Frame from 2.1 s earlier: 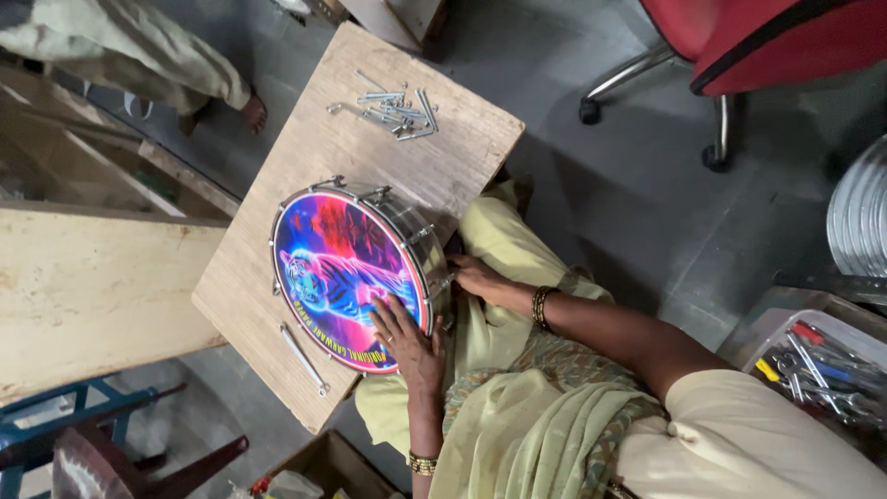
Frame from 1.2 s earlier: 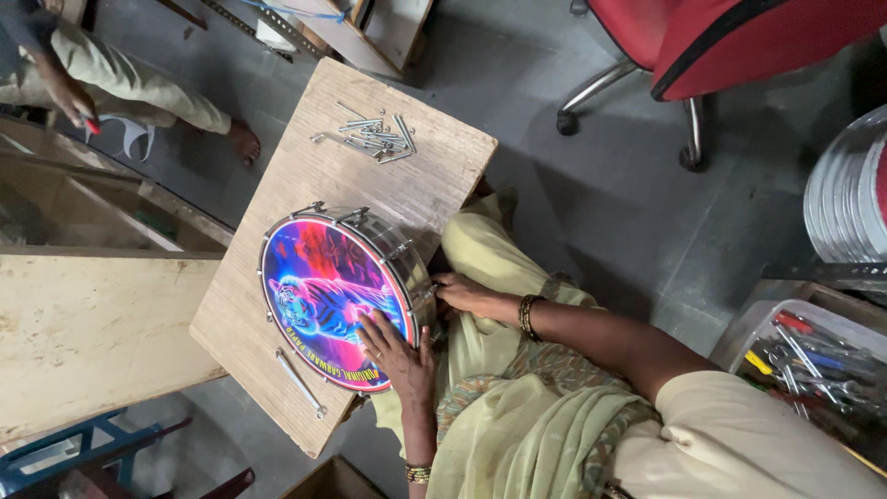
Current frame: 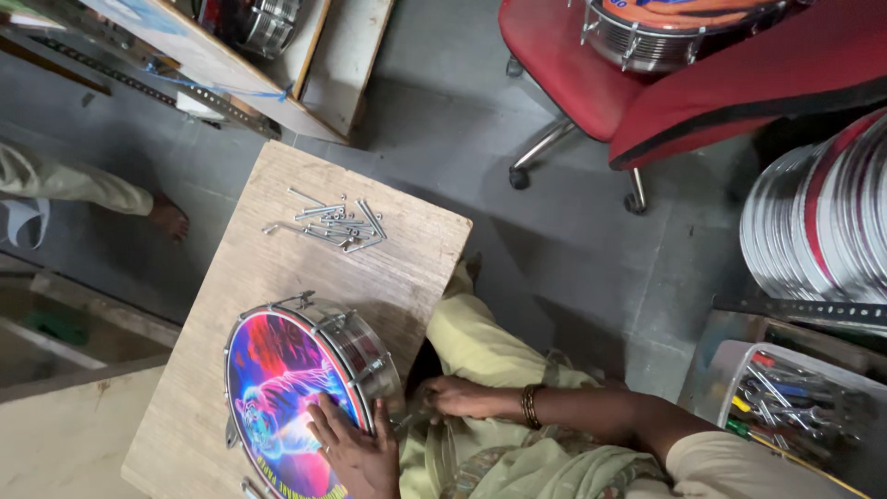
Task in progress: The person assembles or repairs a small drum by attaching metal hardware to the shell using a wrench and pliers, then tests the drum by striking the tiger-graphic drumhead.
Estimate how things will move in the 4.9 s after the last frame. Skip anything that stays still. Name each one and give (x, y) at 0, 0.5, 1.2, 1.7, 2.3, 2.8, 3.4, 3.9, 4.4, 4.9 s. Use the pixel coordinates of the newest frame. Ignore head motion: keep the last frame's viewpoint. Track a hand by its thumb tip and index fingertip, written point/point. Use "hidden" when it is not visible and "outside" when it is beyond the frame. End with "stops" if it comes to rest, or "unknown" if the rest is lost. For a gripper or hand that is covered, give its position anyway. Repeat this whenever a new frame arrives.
metal drum with tiger-graphic head: (305, 399) (311, 382) (308, 366) (302, 363) (331, 392) (325, 393) (332, 380) (304, 415) outside outside
left hand: (381, 402)/(318, 395) (396, 388)/(330, 380) (395, 374)/(337, 363) (406, 372)/(372, 341) (409, 426)/(378, 403) (407, 425)/(371, 409) (401, 386)/(377, 361) (336, 450)/(274, 456) outside outside
right hand: (425, 399)/(418, 401) (422, 404)/(419, 405) (418, 394)/(415, 400) (415, 379)/(409, 373) (427, 386)/(418, 367) (411, 350)/(403, 335) (397, 368)/(379, 352) (386, 341)/(373, 335) (333, 416)/(314, 400) (332, 416)/(311, 401)

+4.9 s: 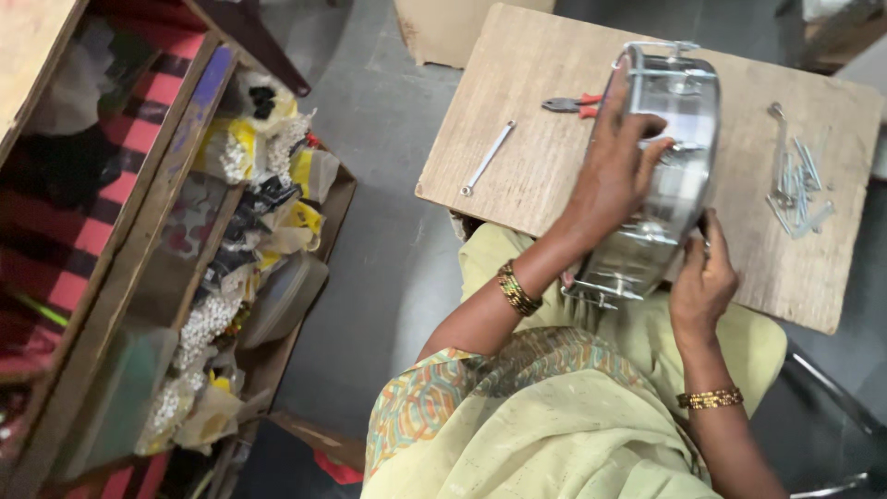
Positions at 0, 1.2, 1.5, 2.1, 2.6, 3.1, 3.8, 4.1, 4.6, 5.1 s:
metal drum with tiger-graphic head: (654, 173) (663, 176) (656, 175) (672, 182) (670, 179) (683, 182) (688, 186) (676, 180) (692, 185) (676, 175)
offset steel ring wrench: (704, 247) (712, 142) (718, 146) (730, 154) (708, 208) (749, 159) (750, 147) (715, 213) (750, 152) (791, 200)
left hand: (666, 142)/(656, 120) (659, 167)/(648, 168) (664, 152)/(648, 151) (675, 166)/(660, 164) (679, 159)/(662, 158) (684, 168)/(669, 166) (692, 174)/(675, 171) (687, 152)/(673, 149) (696, 172)/(681, 168) (686, 144)/(670, 142)
right hand: (695, 236)/(706, 211) (735, 77)/(721, 98) (711, 157)/(724, 143) (776, 89)/(747, 122) (692, 225)/(701, 228) (788, 97)/(755, 125) (748, 132)/(759, 118) (702, 248)/(709, 248) (770, 93)/(750, 114) (780, 204)/(794, 180)

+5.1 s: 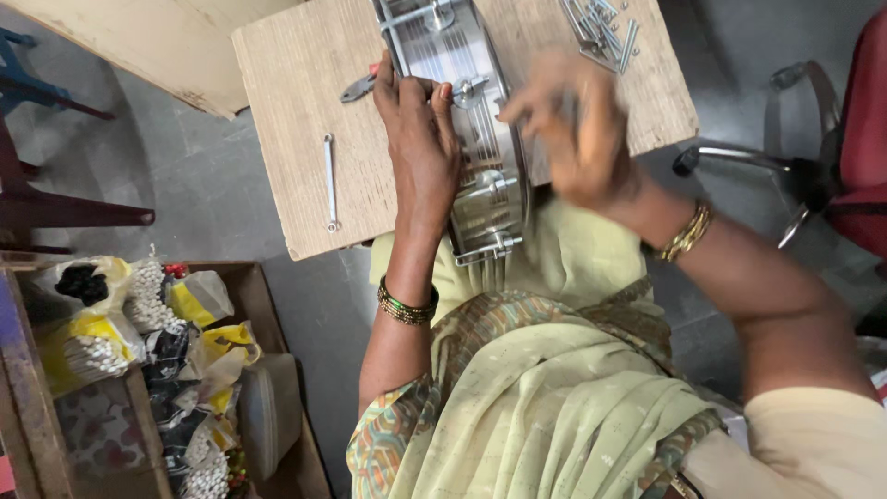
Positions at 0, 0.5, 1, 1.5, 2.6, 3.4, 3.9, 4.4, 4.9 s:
metal drum with tiger-graphic head: (460, 122) (470, 124) (465, 112) (467, 111) (480, 98) (467, 103) (470, 105) (466, 103) (474, 102)
offset steel ring wrench: (541, 105) (503, 61) (573, 79) (505, 82) (538, 144) (531, 96) (527, 64) (511, 127) (559, 72)
left hand: (445, 90)/(433, 96) (460, 104)/(448, 108) (463, 87)/(441, 45) (451, 68)/(437, 25) (466, 51)/(477, 7) (440, 57)/(450, 9) (436, 55)/(446, 4) stops
right hand: (535, 115)/(529, 86) (497, 22)/(494, 30) (593, 58)/(592, 25) (484, 26)/(483, 47) (534, 166)/(537, 169) (519, 102)/(516, 84) (544, 35)/(531, 59) (496, 113)/(496, 102) (551, 96)/(547, 112)

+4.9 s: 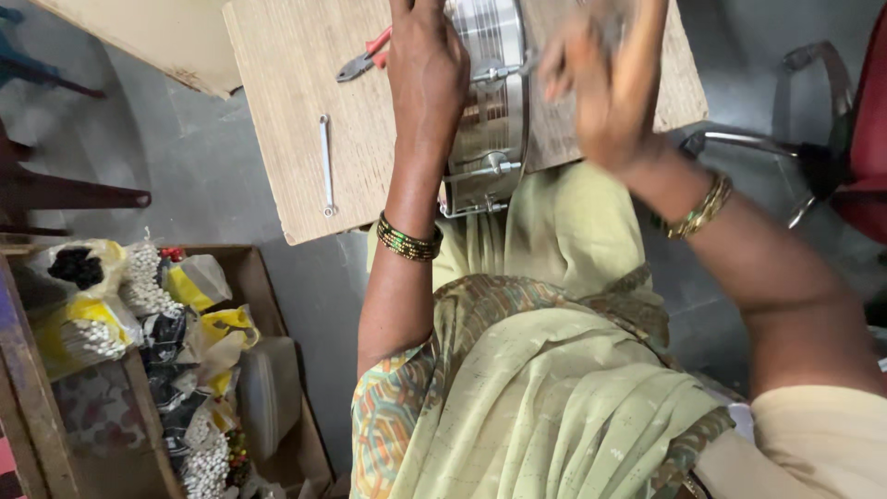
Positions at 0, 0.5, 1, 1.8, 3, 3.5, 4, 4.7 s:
offset steel ring wrench: (565, 47) (511, 37) (557, 45) (517, 137) (514, 30) (527, 34) (513, 109) (498, 34)
left hand: (437, 22)/outside (438, 24)/outside (436, 24)/outside (426, 26)/outside (424, 25)/outside stops
right hand: (556, 73)/(551, 91) (509, 42)/(505, 29) (565, 38)/(564, 26) (509, 159)/(501, 146) outside outside (497, 103)/(496, 97) outside/(486, 3)

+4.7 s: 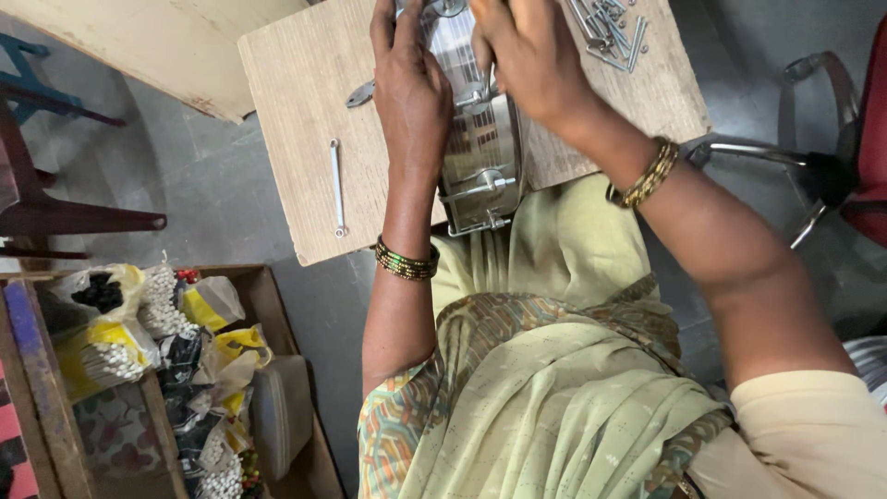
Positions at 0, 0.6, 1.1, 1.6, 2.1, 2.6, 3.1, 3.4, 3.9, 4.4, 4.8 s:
metal drum with tiger-graphic head: (468, 100) (457, 86) (448, 88) (455, 106) (452, 117) (460, 111) (478, 118) (482, 110) (477, 96) (472, 102) (481, 113)
offset steel ring wrench: (493, 58) (497, 118) (501, 121) (524, 130) (531, 63) (492, 64) (525, 83) (534, 113) (506, 132) (521, 46) (507, 62)
left hand: (417, 53)/outside (430, 53)/(407, 17) (466, 164)/(449, 136) (452, 160)/(438, 146) (447, 130)/(428, 107) (458, 119)/(444, 104) (483, 122)/(465, 114) (486, 114)/(470, 102) (471, 87)/(454, 81) (457, 101)/(437, 94) (476, 113)/(455, 108)
right hand: (481, 6)/(481, 30) (492, 146)/(480, 141) (496, 151)/(479, 140) (518, 128)/(501, 120) (544, 31)/outside outside/(488, 55) (511, 55)/(517, 31) (521, 114)/(534, 93) (499, 180)/(508, 173) outside/(525, 15) outside/(495, 37)

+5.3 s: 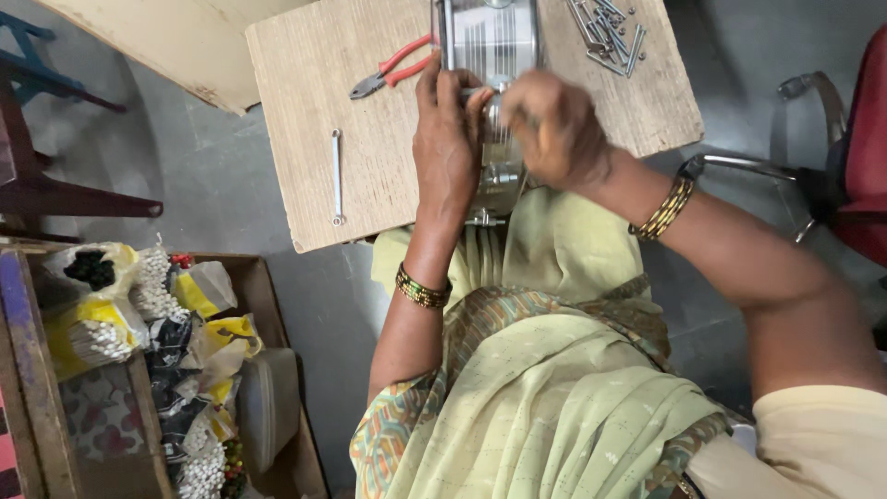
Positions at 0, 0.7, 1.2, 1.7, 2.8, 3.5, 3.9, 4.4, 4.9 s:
metal drum with tiger-graphic head: (488, 94) (481, 97) (468, 90) (483, 106) (489, 105) (465, 88) (464, 92) (462, 96) (470, 103)
offset steel ring wrench: (521, 108) (511, 56) (503, 122) (503, 62) (511, 62) (486, 138) (498, 50) (478, 146) (491, 57)
left hand: (484, 93)/(466, 85) (474, 96)/(457, 90) (461, 76)/(442, 66) (473, 102)/(454, 96) (479, 107)/(459, 99) (455, 91)/(434, 85) (454, 99)/(433, 94) (447, 106)/(432, 94) (459, 110)/(441, 105)
right hand: (506, 101)/(516, 91) outside/(510, 13) (499, 152)/(496, 151) (500, 10)/(497, 40) outside/(507, 23) (487, 167)/(472, 168) outside (464, 168)/(460, 161) outside

